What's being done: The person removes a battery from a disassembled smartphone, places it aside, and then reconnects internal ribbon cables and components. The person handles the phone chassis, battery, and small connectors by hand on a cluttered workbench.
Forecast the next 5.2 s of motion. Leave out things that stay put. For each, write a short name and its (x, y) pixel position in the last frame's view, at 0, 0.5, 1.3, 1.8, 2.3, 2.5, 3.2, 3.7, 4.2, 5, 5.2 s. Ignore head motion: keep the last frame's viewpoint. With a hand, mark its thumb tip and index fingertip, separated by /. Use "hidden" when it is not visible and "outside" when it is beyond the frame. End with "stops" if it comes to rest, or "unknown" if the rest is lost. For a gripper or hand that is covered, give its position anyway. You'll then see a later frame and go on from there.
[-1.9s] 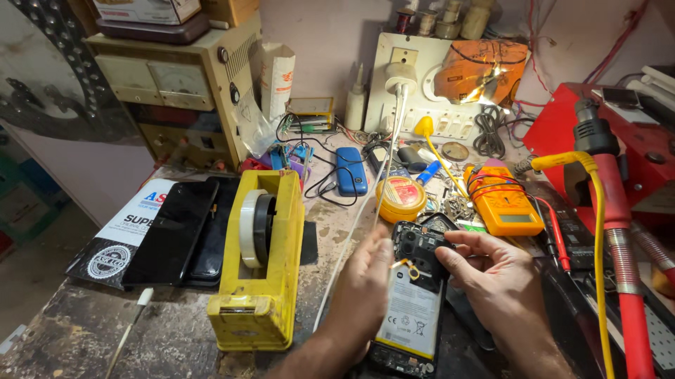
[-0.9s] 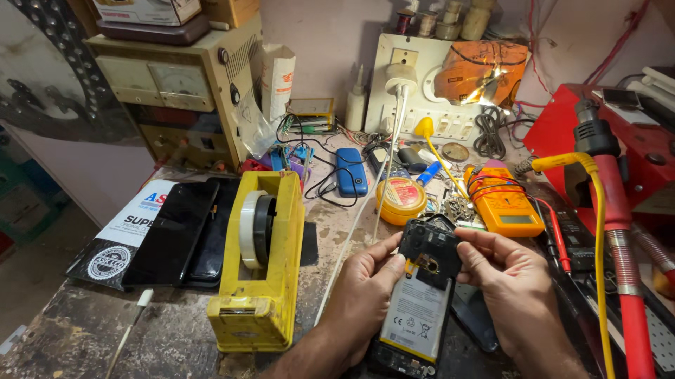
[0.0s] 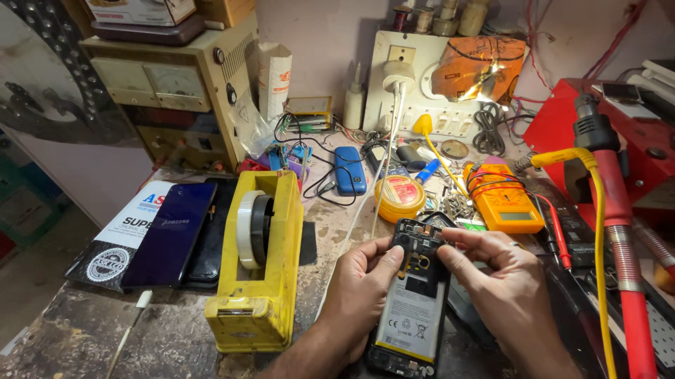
opened smartphone with white battery: (412, 300) (411, 298) (412, 299) (419, 303) (423, 311) (428, 311) (422, 311) (420, 304) (417, 305) (429, 316) (428, 320)
black motherboard cover with camera cutouts: (421, 256) (422, 253) (425, 243) (425, 247) (428, 251) (429, 256) (422, 262) (418, 255) (418, 255) (433, 274) (435, 281)
left hand: (400, 249)/(414, 244) (390, 242)/(406, 246) (397, 245)/(410, 246) (400, 246)/(411, 246) (403, 249)/(418, 251) (405, 251)/(417, 254) (406, 250)/(419, 257) (399, 243)/(415, 250) (411, 255)/(412, 253) (422, 273)/(432, 267) (426, 274)/(431, 274)
right hand: (443, 257)/(445, 237) (427, 283)/(438, 231) (435, 271)/(445, 228) (455, 249)/(446, 225) (463, 248)/(454, 231) (462, 251)/(453, 235) (465, 252)/(444, 247) (459, 258)/(439, 238) (453, 266)/(440, 250) (430, 252)/(417, 246) (427, 256)/(418, 253)

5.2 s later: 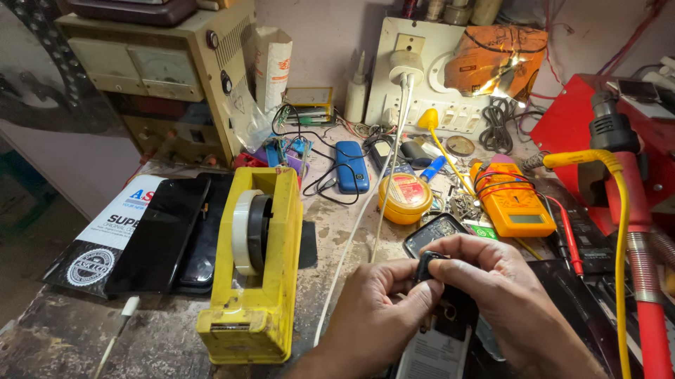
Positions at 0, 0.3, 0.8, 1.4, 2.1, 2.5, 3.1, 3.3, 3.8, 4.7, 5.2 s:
opened smartphone with white battery: (438, 335) (438, 334) (427, 318) (446, 321) (445, 331) (446, 331) (440, 332) (441, 331) (442, 334) (433, 330) (420, 320)
black motherboard cover with camera cutouts: (445, 293) (445, 295) (427, 259) (453, 264) (458, 278) (441, 281) (428, 270) (429, 268) (436, 272) (446, 283) (414, 285)
left hand: (437, 286)/(441, 285) (431, 283)/(436, 285) (409, 256)/(423, 252) (435, 296)/(438, 249) (429, 278)/(442, 268) (426, 293)/(449, 265) (424, 296)/(448, 270) (426, 294)/(449, 270) (429, 296)/(453, 276) (416, 264)/(420, 259) (388, 256)/(381, 244)
right hand: (436, 265)/(426, 261) (427, 258)/(418, 254) (441, 287)/(448, 233) (455, 277)/(468, 233) (453, 268)/(458, 232) (440, 263)/(429, 241) (435, 285)/(430, 248) (435, 283)/(432, 248) (435, 285)/(429, 251) (449, 255)/(453, 221) (434, 310)/(436, 271)

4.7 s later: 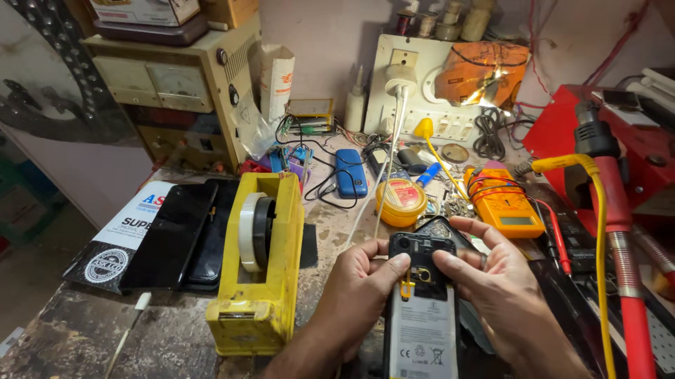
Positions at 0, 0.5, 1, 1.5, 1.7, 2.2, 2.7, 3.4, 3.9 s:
opened smartphone with white battery: (422, 314) (407, 300) (409, 332) (405, 324) (405, 323) (388, 299) stops
black motherboard cover with camera cutouts: (422, 256) (388, 245) (393, 277) (394, 273) (394, 272) (375, 263) stops
dark gray phone back cover: (445, 231) (445, 231) (445, 231) (445, 231) (445, 231) (488, 262) (471, 234) stops
small black speaker module: hidden hidden hidden hidden hidden hidden (472, 313) (462, 305) (447, 314)
left hand: (409, 259)/(413, 255) (384, 253)/(377, 243) (389, 288)/(367, 256) (389, 281)/(364, 246) (389, 279)/(366, 242) (412, 281)/(402, 258) (450, 300)/(459, 285) (448, 290)/(457, 289) outside/(411, 328)
right hand: (440, 252)/(445, 221) (427, 303)/(430, 268) (463, 357)/(451, 328) outside/(446, 319) (447, 333)/(473, 306) (520, 263)/(524, 258) (501, 244)/(516, 236) (462, 320)/(473, 302) (461, 314)/(466, 272)

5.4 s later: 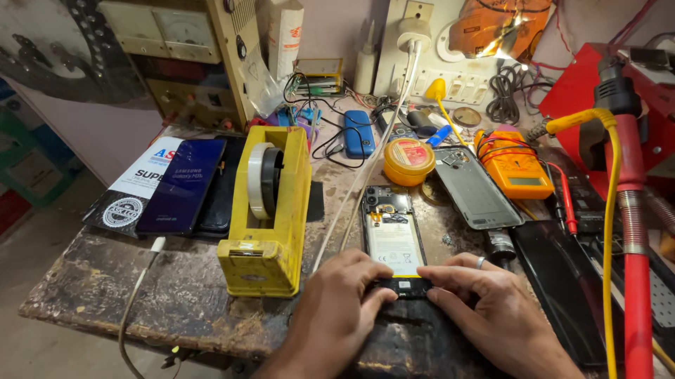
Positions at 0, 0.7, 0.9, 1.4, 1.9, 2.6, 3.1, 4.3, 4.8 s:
left hand: (394, 296)/(389, 274) (375, 293)/(380, 285) (363, 312)/(376, 288) (377, 300)/(378, 286) (382, 301)/(373, 282) (379, 297)/(375, 271) (381, 298)/(374, 279) (382, 291)/(374, 275) (386, 294)/(374, 276)
right hand: (433, 298)/(425, 273) (426, 297)/(423, 281) (427, 302)/(419, 281) (419, 300)/(420, 280) (415, 301)/(418, 279) (423, 301)/(419, 277) (418, 300)/(413, 282) (423, 294)/(428, 277) (420, 294)/(428, 260)

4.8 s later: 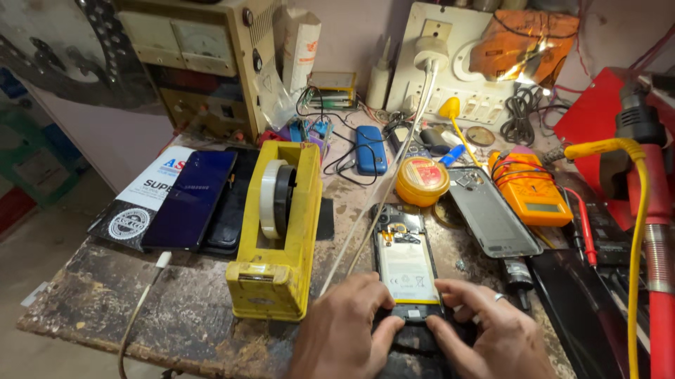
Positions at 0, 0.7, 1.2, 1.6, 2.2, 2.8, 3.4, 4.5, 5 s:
small black speaker module: (415, 313) (412, 320) (400, 325) (401, 322) (418, 318) (429, 313) (430, 312) (423, 311) (423, 313)
left hand: (398, 325)/(386, 305) (396, 320)/(385, 304) (391, 313)/(382, 304) (387, 311)/(382, 304) (400, 316)/(397, 301) (415, 332)/(407, 316) (415, 333)/(412, 311) (413, 332)/(405, 299) (412, 335)/(402, 310)
right hand: (432, 324)/(441, 287) (434, 327)/(435, 313) (414, 324)/(424, 307) (421, 341)/(401, 319) (453, 334)/(446, 315) (447, 334)/(448, 318) (453, 339)/(442, 317) (451, 327)/(451, 312) (450, 326)/(448, 304)

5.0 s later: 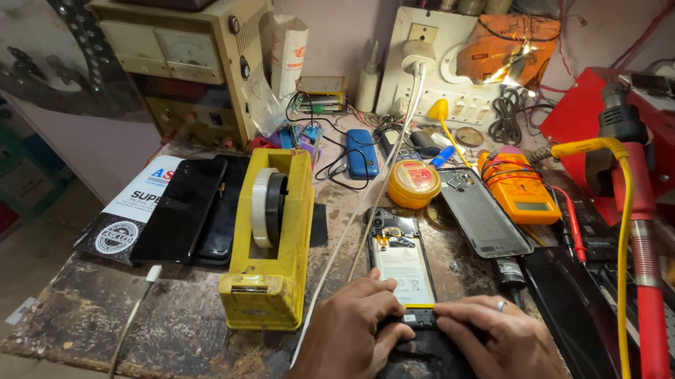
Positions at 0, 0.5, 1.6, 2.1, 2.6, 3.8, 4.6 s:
small black speaker module: (418, 318) (416, 320) (423, 324) (441, 337) stops
left hand: (408, 337)/(398, 313) (409, 336)/(397, 314) (398, 338)/(402, 314) (414, 286)/(407, 274) (416, 315)/(392, 271) (436, 248)/(437, 261) (436, 249)/(433, 259)
right hand: (445, 326)/(442, 305) (437, 322)/(441, 310) (444, 335)/(442, 318) (457, 266)/(468, 249) (458, 280)/(465, 270) (442, 261)/(435, 248) (440, 262)/(433, 247)

